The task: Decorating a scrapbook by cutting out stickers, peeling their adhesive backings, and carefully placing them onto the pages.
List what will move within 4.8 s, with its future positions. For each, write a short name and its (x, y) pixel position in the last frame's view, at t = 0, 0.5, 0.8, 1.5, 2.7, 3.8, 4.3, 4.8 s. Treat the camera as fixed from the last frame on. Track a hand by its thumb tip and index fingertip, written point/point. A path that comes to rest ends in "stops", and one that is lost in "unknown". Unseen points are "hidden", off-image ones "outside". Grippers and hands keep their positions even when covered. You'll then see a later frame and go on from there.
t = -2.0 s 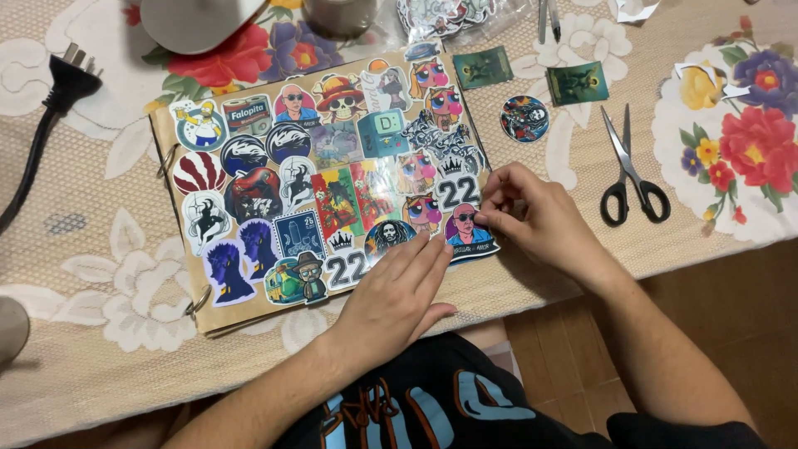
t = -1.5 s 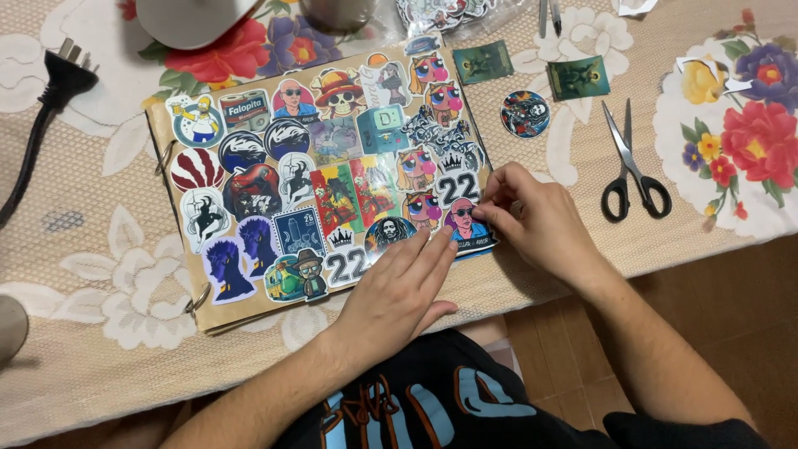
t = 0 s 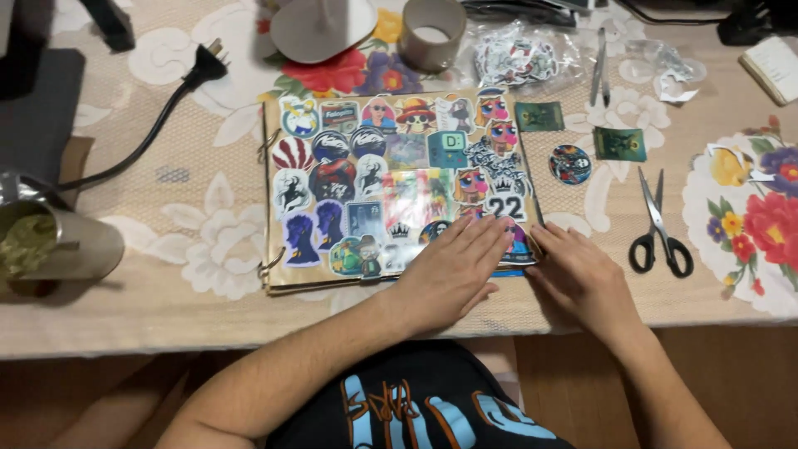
ring-bound kraft paper scrapbook: (399, 191) (401, 189) (396, 189) (401, 188) (350, 186) (487, 113) (452, 119) (426, 123)
left hand: (499, 287)/(508, 235) (477, 260)/(478, 252) (472, 270)/(478, 253) (467, 238)/(481, 228) outside (34, 169)/(9, 151) (304, 172)/(342, 167) (448, 176)/(472, 144)
right hand: (531, 271)/(530, 232) (537, 243)/(537, 180) (453, 216)/(468, 150) (744, 151)/(683, 92) (267, 140)/(269, 130) unknown

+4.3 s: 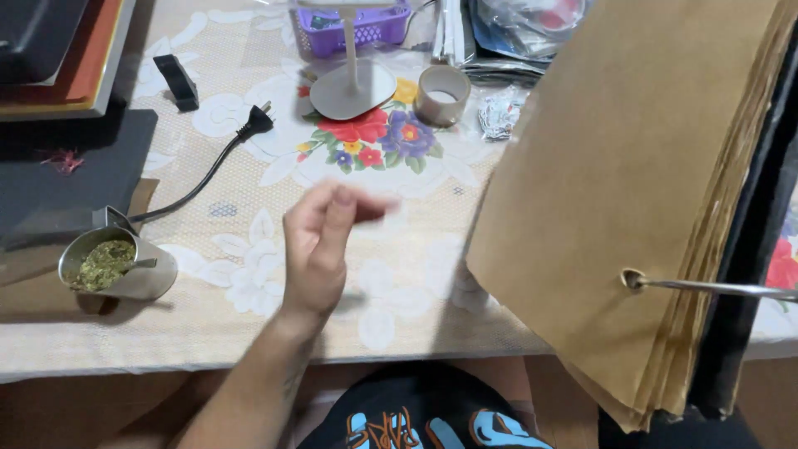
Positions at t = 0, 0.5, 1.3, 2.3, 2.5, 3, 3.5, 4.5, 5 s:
ring-bound kraft paper scrapbook: (462, 163) (442, 167) (419, 232) (416, 222) (420, 224) (435, 228) (441, 214) (408, 222) (385, 215)
left hand: (365, 196)/(388, 195) (467, 205)/(484, 181) (493, 337)/(520, 344) (253, 176)/(255, 188) (250, 177)/(197, 155) (430, 263)/(428, 231) (409, 243)/(394, 206) (149, 230)/(146, 236) (236, 251)/(242, 263)

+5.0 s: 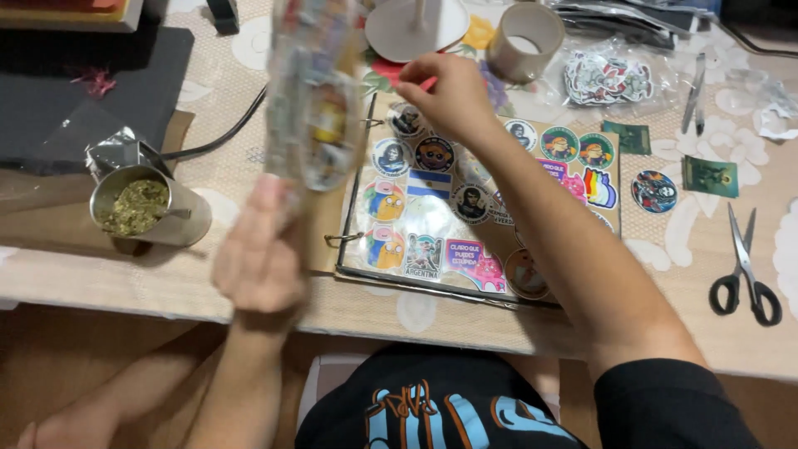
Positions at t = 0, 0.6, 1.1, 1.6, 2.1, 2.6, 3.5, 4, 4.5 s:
ring-bound kraft paper scrapbook: (461, 200) (474, 196) (473, 197) (495, 208) (498, 198) (456, 199) (510, 181) (527, 185) (538, 188)
left hand: (283, 222)/(287, 232) (506, 300)/(505, 280) (498, 297)/(498, 283) (370, 214)/(375, 184) (214, 195)/(189, 169) (189, 168)/(199, 170) (231, 150)/(227, 96) (514, 245)/(503, 203) (587, 208)/(594, 196)
right hand: (406, 91)/(403, 90) (634, 161)/(609, 159) (634, 156)/(626, 151) (693, 122)/(691, 115) (706, 75)/(706, 73) (392, 116)/(388, 101) outside/(550, 32) unknown

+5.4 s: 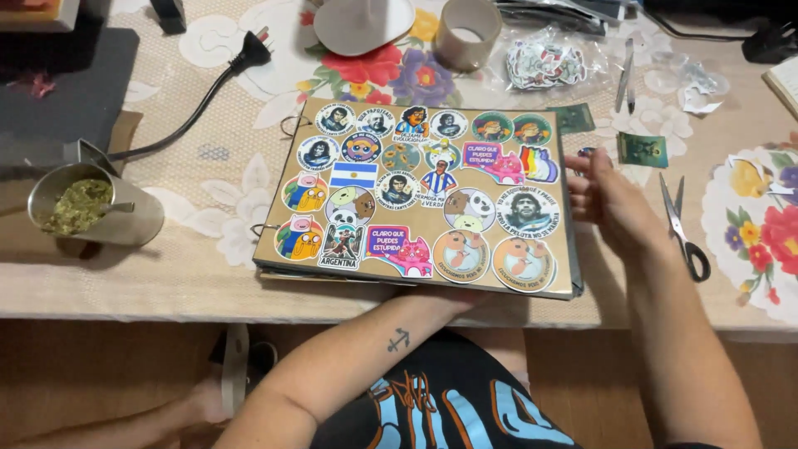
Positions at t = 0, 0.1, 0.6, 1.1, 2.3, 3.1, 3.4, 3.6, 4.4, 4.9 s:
ring-bound kraft paper scrapbook: (421, 197) (419, 196) (433, 197) (427, 179) (419, 172) stops
pink cat sticker with purple speech box: (399, 249) (399, 249) (399, 249) (399, 249) (395, 227) (385, 227) (417, 201) (410, 207) (405, 220) (407, 216)
left hand: (488, 229)/(515, 242) (504, 254)/(529, 268) (372, 293)/(359, 246) (309, 243)/(297, 224) (386, 260)/(404, 174) (373, 231)/(395, 159) (369, 200)/(376, 182) (366, 264)/(357, 217) (362, 261)/(366, 213) (370, 253)/(368, 207)
right hand: (595, 149)/(561, 159) (571, 160)/(551, 154) (543, 182)/(548, 156) (552, 157)/(555, 135) (416, 228)/(423, 225) (399, 223)/(405, 220) (428, 204)/(435, 199) (423, 209)/(429, 201) (410, 219)/(416, 206) (412, 213)/(422, 185)

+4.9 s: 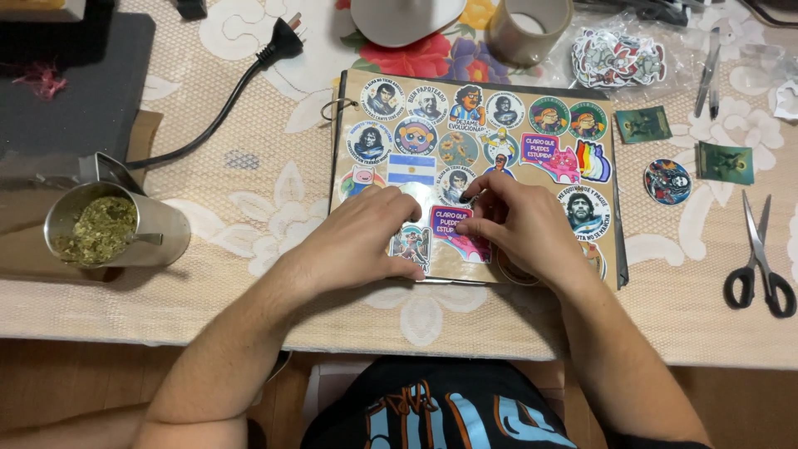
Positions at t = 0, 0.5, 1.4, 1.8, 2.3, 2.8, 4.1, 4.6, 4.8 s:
left hand: (418, 273)/(415, 220) (471, 269)/(486, 254) (462, 229)/(439, 163) (460, 229)/(438, 164) (462, 229)/(388, 136) (462, 229)/(403, 138) stops
right hand: (463, 227)/(474, 195) (483, 184)/(485, 168) (447, 140)/(450, 118) (423, 123)/(425, 92) (414, 134)/(416, 111) (458, 169)/(460, 142) (458, 161)/(446, 131) (453, 143)/(454, 135) (458, 142)/(463, 137)

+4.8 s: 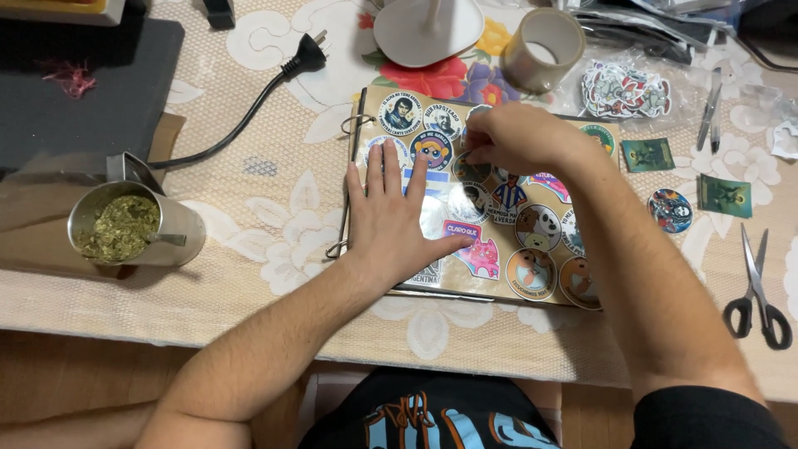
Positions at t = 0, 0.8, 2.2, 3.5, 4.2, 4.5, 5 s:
left hand: (475, 242)/(421, 152) (475, 242)/(421, 152) (481, 240)/(435, 154) (486, 223)/(486, 132) (490, 221)/(497, 145) (488, 225)/(498, 146) (467, 213)/(497, 174)
right hand: (474, 159)/(479, 154) (480, 159)/(484, 157) (545, 193)/(546, 172) (504, 158)/(510, 153) (512, 191)/(519, 176) (508, 192)/(519, 174) (512, 200)/(521, 189)

